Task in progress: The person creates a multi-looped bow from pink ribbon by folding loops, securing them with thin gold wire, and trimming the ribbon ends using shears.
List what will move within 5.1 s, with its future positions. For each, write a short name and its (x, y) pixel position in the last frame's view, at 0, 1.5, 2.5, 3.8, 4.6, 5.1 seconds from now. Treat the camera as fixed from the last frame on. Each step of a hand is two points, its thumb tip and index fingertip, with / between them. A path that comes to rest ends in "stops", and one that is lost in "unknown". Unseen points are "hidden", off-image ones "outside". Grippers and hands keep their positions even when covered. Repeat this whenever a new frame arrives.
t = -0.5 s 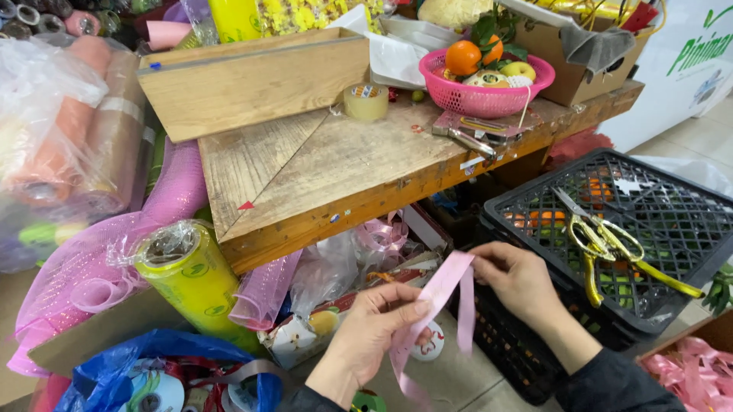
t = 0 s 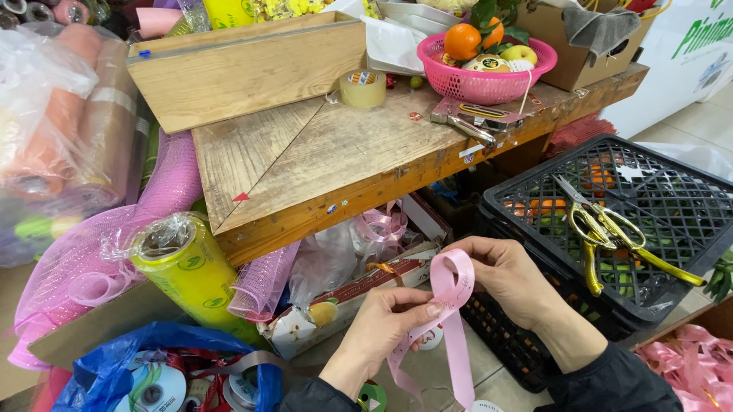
pink satin ribbon: (451, 298) (391, 258) (412, 270) (407, 290) (421, 287) (487, 239)
left hand: (443, 308)/(447, 306) (386, 262)/(395, 258) (401, 273)/(410, 262) (407, 272)/(393, 250) (416, 287)/(383, 240) (429, 329)/(432, 297)
right hand: (446, 260)/(436, 264) (431, 272)/(428, 274) (429, 276)/(425, 279) (431, 271)/(416, 266) (424, 281)/(406, 271) (507, 216)/(500, 208)

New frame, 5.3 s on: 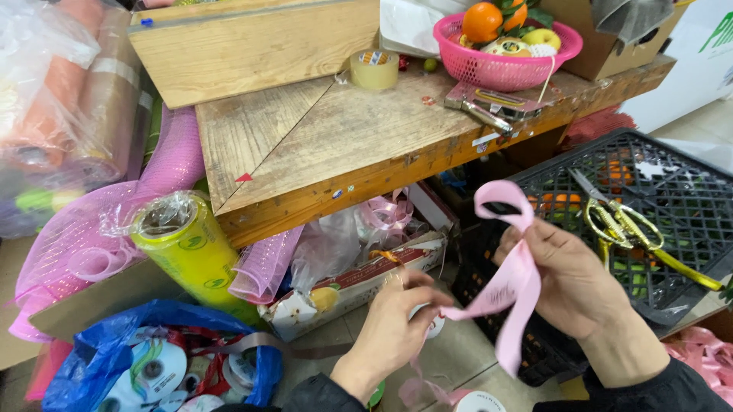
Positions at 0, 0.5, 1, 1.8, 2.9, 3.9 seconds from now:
pink satin ribbon: (515, 257) (468, 287) (465, 289) (460, 294) (525, 317) (537, 239)
left hand: (435, 302)/(455, 298) (439, 289)/(450, 274) (445, 300)/(447, 264) (450, 297)/(450, 260) (464, 282)/(493, 309) (447, 270)/(432, 235)
right hand: (513, 242)/(506, 242) (471, 269)/(473, 284) (468, 268)/(464, 272) (462, 268)/(452, 274) (537, 357)/(531, 361) (521, 264)/(531, 280)

